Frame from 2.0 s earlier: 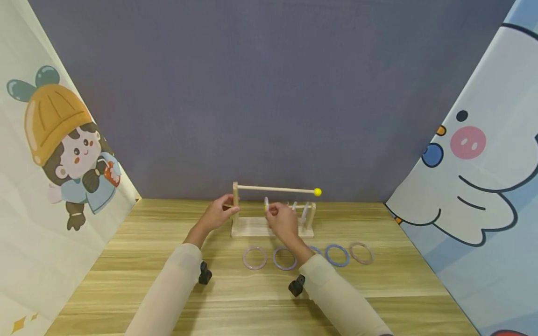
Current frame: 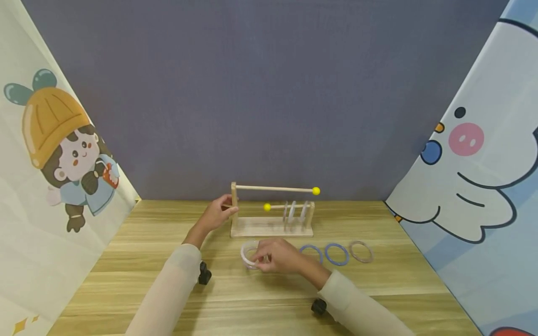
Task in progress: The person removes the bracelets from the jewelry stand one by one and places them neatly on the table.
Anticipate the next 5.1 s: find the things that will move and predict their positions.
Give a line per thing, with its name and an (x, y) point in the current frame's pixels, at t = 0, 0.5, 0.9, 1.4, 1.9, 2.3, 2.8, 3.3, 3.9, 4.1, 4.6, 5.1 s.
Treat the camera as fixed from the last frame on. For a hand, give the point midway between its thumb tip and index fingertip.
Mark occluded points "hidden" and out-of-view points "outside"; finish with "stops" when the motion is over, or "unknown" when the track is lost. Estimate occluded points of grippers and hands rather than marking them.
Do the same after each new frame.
white bangle bracelet: (251, 254) (252, 272) (253, 281) (252, 286) stops
right hand: (256, 266) (258, 285) (259, 294) (257, 300) (258, 305) (258, 307) (259, 306) (258, 303) (258, 277) (260, 266) (271, 234) (284, 217)

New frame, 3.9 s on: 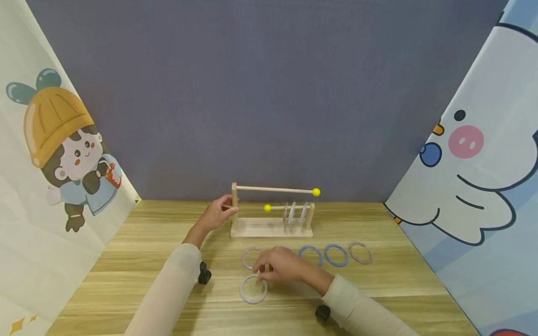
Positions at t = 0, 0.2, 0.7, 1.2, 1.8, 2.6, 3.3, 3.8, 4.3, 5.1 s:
right hand: (258, 278) (260, 267) (271, 235) (285, 218) (286, 216) (282, 216) (278, 218) (281, 217) stops

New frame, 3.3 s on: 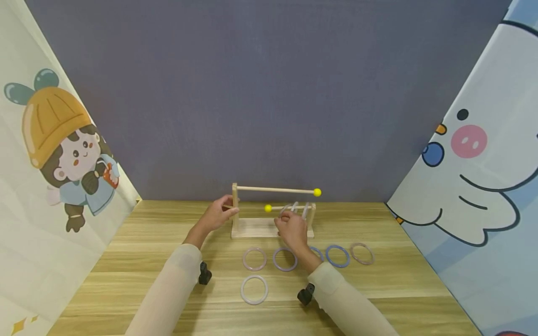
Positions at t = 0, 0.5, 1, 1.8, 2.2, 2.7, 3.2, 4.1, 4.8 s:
mottled mauve bangle bracelet: (286, 214) (285, 214) (283, 214) (283, 212) (283, 209) (279, 210) (271, 209) (261, 210) (262, 219)
right hand: (279, 218) (281, 217) (284, 217) (285, 215) (284, 214) (280, 214) (273, 212) (262, 214) (264, 225)

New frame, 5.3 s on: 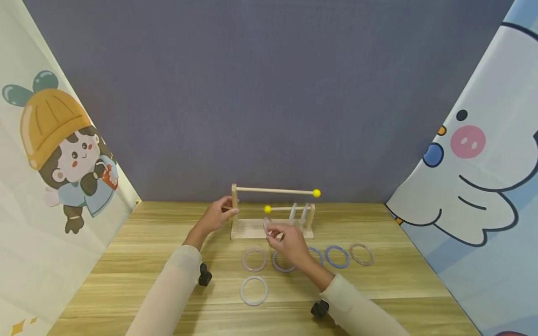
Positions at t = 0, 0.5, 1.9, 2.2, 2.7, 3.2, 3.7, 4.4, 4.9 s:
mottled mauve bangle bracelet: (267, 229) (274, 244) (285, 287) (287, 289) stops
right hand: (269, 236) (275, 256) (290, 305) (291, 308) (295, 310) (292, 303) (288, 260) (295, 222) (295, 216)

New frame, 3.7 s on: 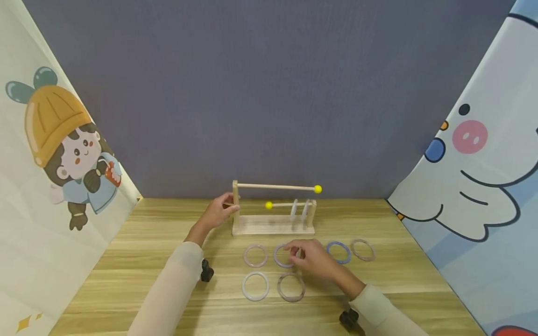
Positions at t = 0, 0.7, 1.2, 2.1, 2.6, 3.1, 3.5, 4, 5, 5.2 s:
pale white bangle bracelet: (294, 209) (294, 209) (294, 208) (294, 209) (294, 208) (294, 205) (293, 204) (288, 205) (277, 204) (276, 205)
right hand: (289, 256) (297, 218) (296, 212) (295, 211) (296, 211) (296, 208) (296, 207) (291, 208) (279, 208) (277, 208)

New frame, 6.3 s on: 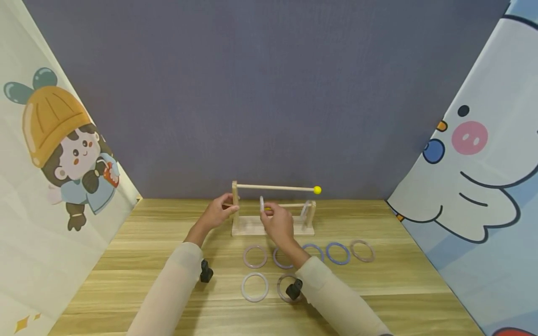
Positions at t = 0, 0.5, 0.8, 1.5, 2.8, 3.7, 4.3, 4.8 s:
pale white bangle bracelet: (262, 207) (263, 210) (266, 214) (275, 225) (299, 255) (314, 273) (318, 281) (320, 280)
right hand: (263, 211) (264, 215) (267, 219) (277, 231) (302, 263) (319, 287) (323, 294) (322, 298)

